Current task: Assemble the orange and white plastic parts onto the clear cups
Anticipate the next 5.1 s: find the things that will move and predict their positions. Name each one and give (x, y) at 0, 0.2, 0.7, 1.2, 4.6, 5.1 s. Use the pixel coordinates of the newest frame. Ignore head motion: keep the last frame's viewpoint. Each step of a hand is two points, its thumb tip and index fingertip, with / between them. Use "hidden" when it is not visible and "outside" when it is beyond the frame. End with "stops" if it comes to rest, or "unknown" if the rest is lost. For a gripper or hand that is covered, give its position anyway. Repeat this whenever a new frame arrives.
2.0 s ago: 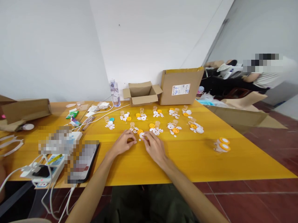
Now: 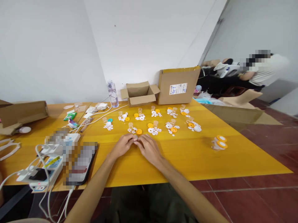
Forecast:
left hand: (136, 138)/(136, 144) (136, 138)/(136, 144) (136, 137)/(135, 144) (132, 135)/(133, 139) stops

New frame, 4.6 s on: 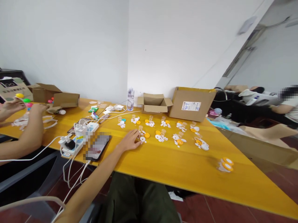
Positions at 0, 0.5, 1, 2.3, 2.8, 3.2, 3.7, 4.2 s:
left hand: (141, 142)/(140, 140) (142, 142)/(140, 139) (140, 138)/(139, 134) (146, 146)/(146, 127) (148, 145)/(150, 128) (149, 142)/(149, 133) (145, 129)/(146, 127) (144, 128)/(145, 127)

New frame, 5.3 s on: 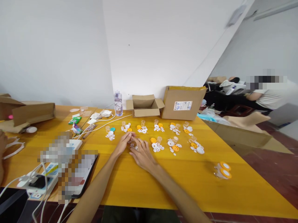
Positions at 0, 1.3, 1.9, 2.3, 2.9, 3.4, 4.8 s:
small clear jar with orange and white lid: (223, 173) (223, 173) (223, 173) (223, 173) (223, 173) (223, 173) (158, 163)
left hand: (132, 133)/(136, 134) (135, 136)/(137, 136) (138, 147)/(138, 137) (137, 147)/(137, 138) (138, 148)/(139, 138) (139, 147)/(143, 144) (158, 168)/(161, 162)
right hand: (130, 153)/(129, 151) (141, 152)/(141, 148) (141, 150)/(137, 144) (140, 149)/(136, 144) (142, 161)/(140, 151) (162, 182)/(158, 169) (159, 171)/(157, 160)

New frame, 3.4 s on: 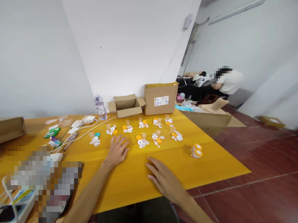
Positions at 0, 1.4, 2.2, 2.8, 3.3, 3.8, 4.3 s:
small clear jar with orange and white lid: (197, 153) (144, 160) (140, 160) stops
left hand: (126, 148)/(130, 144) (144, 164)/(147, 158) (141, 163)/(141, 159) stops
right hand: (149, 176)/(145, 165) (147, 167)/(143, 157) (166, 129)/(173, 125) (172, 124)/(175, 127) (172, 125)/(176, 123) (153, 137)/(153, 130) (148, 135)/(150, 134)

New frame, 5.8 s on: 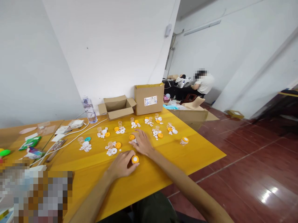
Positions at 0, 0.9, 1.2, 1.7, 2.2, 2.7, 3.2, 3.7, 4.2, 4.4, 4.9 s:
small clear jar with orange and white lid: (135, 160) (135, 161) (135, 161) (135, 161) (135, 161) (135, 160) (135, 160) (135, 160) (135, 161) (135, 162) (129, 163)
left hand: (136, 163)/(135, 160) (136, 163)/(136, 160) (136, 163)/(136, 160) (136, 163)/(136, 160) (137, 163)/(135, 160) (136, 163)/(136, 160) (136, 163)/(134, 160) (136, 163)/(135, 160) (136, 163)/(136, 160) (136, 164)/(135, 161) (127, 166)/(131, 164)
right hand: (131, 141)/(130, 135) (128, 138)/(132, 134) (132, 136)/(137, 129) (134, 134)/(140, 129) (135, 133)/(140, 130) (135, 133)/(140, 130) (134, 134)/(137, 132) (128, 138)/(133, 130) (134, 134)/(135, 133) (134, 135)/(134, 133) (132, 138)/(133, 133)

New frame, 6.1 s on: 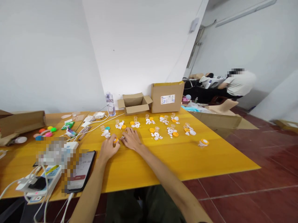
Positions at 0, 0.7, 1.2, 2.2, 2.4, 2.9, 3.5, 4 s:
small clear jar with orange and white lid: (115, 142) (118, 141) (123, 143) (129, 143) stops
left hand: (116, 142)/(117, 141) (119, 143)/(120, 141) (123, 145)/(126, 141) (131, 144)/(130, 142) (128, 140)/(128, 140) (114, 136)/(111, 131) (113, 130)/(109, 126) (113, 130)/(111, 125)
right hand: (121, 139)/(122, 137) (134, 134)/(133, 134) (134, 134)/(134, 133) (131, 147)/(128, 144) (131, 148)/(129, 146) (130, 149)/(128, 148) (129, 150)/(128, 148) (131, 147)/(128, 145)

